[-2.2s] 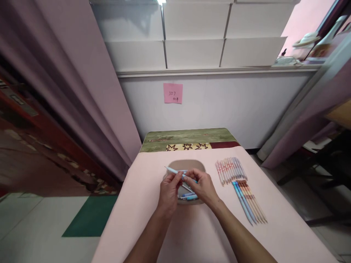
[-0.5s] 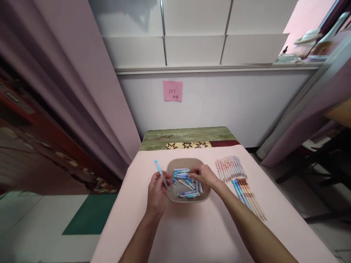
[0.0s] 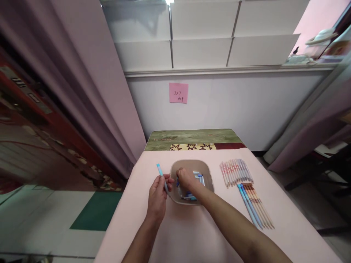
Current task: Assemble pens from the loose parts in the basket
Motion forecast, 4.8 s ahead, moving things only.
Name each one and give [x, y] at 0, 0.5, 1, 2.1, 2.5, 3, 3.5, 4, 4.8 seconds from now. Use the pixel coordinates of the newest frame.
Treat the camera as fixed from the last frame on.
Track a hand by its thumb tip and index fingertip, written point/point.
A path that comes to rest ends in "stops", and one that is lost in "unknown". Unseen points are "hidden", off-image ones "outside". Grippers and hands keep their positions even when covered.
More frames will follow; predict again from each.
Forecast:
light blue pen: [163, 180] [180, 178] [188, 177] [199, 185] [243, 201] [241, 197] [241, 193] [246, 211] [246, 211]
small light blue pen cap: hidden [193, 160] [193, 162] [202, 171] [240, 181] [237, 186] [239, 187] [238, 190] [238, 190]
left hand: [166, 176]/[170, 176] [182, 179]/[186, 180] [190, 182]/[192, 184] [202, 195]/[201, 187] [188, 198]/[187, 191] [194, 205]/[196, 197] [189, 213]/[198, 211] [175, 207]/[178, 200] [166, 198]/[169, 192]
right hand: [175, 179]/[176, 174] [193, 160]/[191, 158] [195, 163]/[193, 159] [196, 188]/[198, 189] [242, 196]/[244, 200] [244, 200]/[245, 200] [240, 193]/[242, 196] [198, 194]/[196, 194] [196, 192]/[193, 190]

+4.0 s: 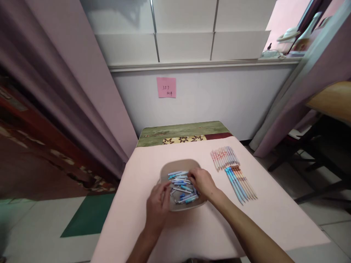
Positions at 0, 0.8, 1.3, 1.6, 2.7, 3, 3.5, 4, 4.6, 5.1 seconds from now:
pale blue lower pen barrel: hidden hidden [181, 167] [175, 176] [154, 185] [160, 179] [173, 185] [165, 184] [157, 186] [151, 186]
periwinkle upper pen barrel: hidden hidden hidden hidden hidden [181, 176] [184, 175] [179, 178] [166, 174] [158, 176]
left hand: [169, 190]/[172, 184] [160, 186]/[163, 180] [168, 173]/[170, 171] [174, 176]/[179, 175] [152, 180]/[153, 179] [160, 179]/[163, 178] [181, 183]/[183, 181] [178, 183]/[176, 179] [168, 181]/[168, 180] [162, 180]/[161, 179]
right hand: [190, 178]/[188, 179] [189, 178]/[186, 176] [182, 174]/[181, 175] [178, 179]/[179, 188] [175, 185]/[174, 183] [179, 172]/[178, 174] [186, 174]/[186, 173] [185, 173]/[183, 171] [178, 174]/[175, 171] [184, 196]/[182, 195]

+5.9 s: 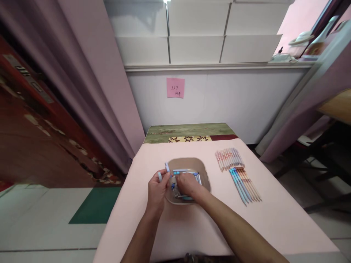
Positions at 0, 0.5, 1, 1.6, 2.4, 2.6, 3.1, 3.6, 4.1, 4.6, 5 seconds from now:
pale blue lower pen barrel: [160, 177] [172, 179] [176, 181] [176, 184] [172, 183] [163, 181] [158, 181] [158, 180] [160, 179] stops
periwinkle upper pen barrel: [168, 168] [183, 171] [188, 174] [188, 176] [182, 175] [173, 171] [166, 170] [166, 170] [168, 169] stops
small white pen plunger: hidden [195, 162] [194, 163] [190, 169] hidden hidden hidden hidden hidden hidden hidden
left hand: [171, 172]/[170, 172] [186, 177]/[185, 176] [190, 180]/[191, 177] [190, 183]/[189, 181] [185, 182]/[182, 178] [175, 177]/[174, 174] [170, 176]/[168, 174] [170, 175]/[168, 173] [170, 175]/[170, 174] [173, 178]/[172, 176] [172, 177]/[172, 175]
right hand: [180, 182]/[179, 183] [195, 164]/[194, 160] [194, 162]/[194, 160] [192, 167]/[189, 166] [192, 170]/[186, 167] [194, 167]/[188, 166] [183, 186]/[180, 187] [185, 182]/[182, 183] [174, 185]/[173, 185] [172, 190]/[170, 192] [177, 189]/[173, 186]

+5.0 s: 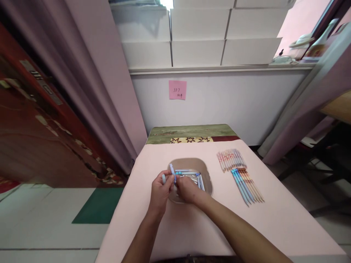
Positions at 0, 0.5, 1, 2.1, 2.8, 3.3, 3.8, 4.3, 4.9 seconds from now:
pale blue lower pen barrel: [164, 179] [176, 180] [178, 181] [168, 179] [173, 178] [164, 176] [165, 177] [173, 178] [178, 181]
periwinkle upper pen barrel: [172, 169] [184, 173] [187, 175] [175, 169] [180, 170] [170, 168] [172, 169] [181, 172] [186, 175]
left hand: [175, 175]/[175, 174] [187, 179]/[185, 179] [187, 180]/[187, 180] [179, 175]/[177, 173] [183, 175]/[181, 174] [175, 173]/[173, 172] [175, 174]/[174, 173] [183, 177]/[181, 176] [189, 180]/[188, 179]
right hand: [180, 188]/[175, 185] [191, 164]/[191, 164] [192, 167]/[191, 168] [199, 172]/[197, 173] [190, 176]/[188, 177] [195, 183]/[194, 184] [189, 185]/[187, 185] [202, 164]/[199, 160] [204, 163]/[203, 160]

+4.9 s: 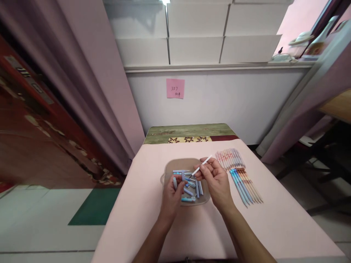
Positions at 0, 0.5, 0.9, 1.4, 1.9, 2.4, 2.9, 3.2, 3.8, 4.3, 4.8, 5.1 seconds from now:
pale blue lower pen barrel: [175, 183] [180, 185] [181, 184] [180, 184] [173, 182] [176, 182] [174, 183] [178, 182] [173, 184] [176, 185] [184, 190] [185, 190]
periwinkle upper pen barrel: [183, 177] hidden hidden hidden [183, 176] [185, 176] [195, 170] [199, 170] [198, 171] [197, 171] [195, 170] [191, 168]
white pen refill: [201, 167] [188, 169] [185, 169] [180, 179] [171, 176] [174, 176] [171, 172] [181, 172] [184, 178] [186, 178] hidden hidden
left hand: [186, 182]/[185, 181] [189, 184]/[189, 180] [190, 184]/[189, 176] [189, 183]/[190, 182] [187, 179]/[184, 176] [189, 180]/[187, 177] [174, 176]/[177, 175] [181, 180]/[182, 178] [181, 183]/[180, 180] [184, 184]/[185, 182] [189, 183]/[190, 186] [188, 181]/[190, 183]
right hand: [202, 165]/[200, 162] [188, 171]/[186, 168] [184, 174]/[184, 177] [187, 175]/[185, 169] [188, 178]/[186, 177] [188, 179]/[186, 178] [198, 173]/[197, 172] [200, 171]/[199, 168] [198, 169]/[197, 170] [194, 171]/[192, 172] [193, 171]/[189, 174] [191, 175]/[186, 176]

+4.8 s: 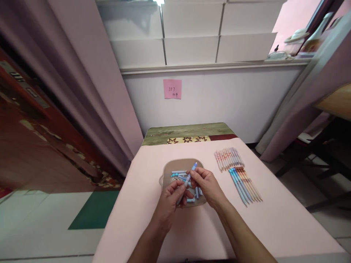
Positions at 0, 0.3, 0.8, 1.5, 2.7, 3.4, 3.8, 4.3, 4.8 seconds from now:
pale blue lower pen barrel: [182, 191] [183, 192] [185, 191] [185, 191] [173, 187] [173, 183] [176, 183] [180, 185] [191, 187]
periwinkle upper pen barrel: [192, 171] [189, 169] [188, 169] [187, 169] [169, 169] [183, 170] [186, 171] [185, 171] [193, 171]
left hand: [187, 185]/[188, 188] [186, 183]/[188, 184] [188, 184]/[189, 184] [188, 184]/[189, 184] [175, 181]/[174, 177] [178, 183]/[178, 177] [180, 184]/[181, 178] [183, 186]/[183, 181] [193, 189]/[191, 182]
right hand: [191, 172]/[187, 176] [188, 177]/[184, 177] [186, 176]/[184, 176] [188, 176]/[185, 178] [187, 183]/[185, 182] [196, 162]/[193, 158] [196, 164]/[192, 159] [196, 165]/[195, 159] [192, 180]/[193, 180]

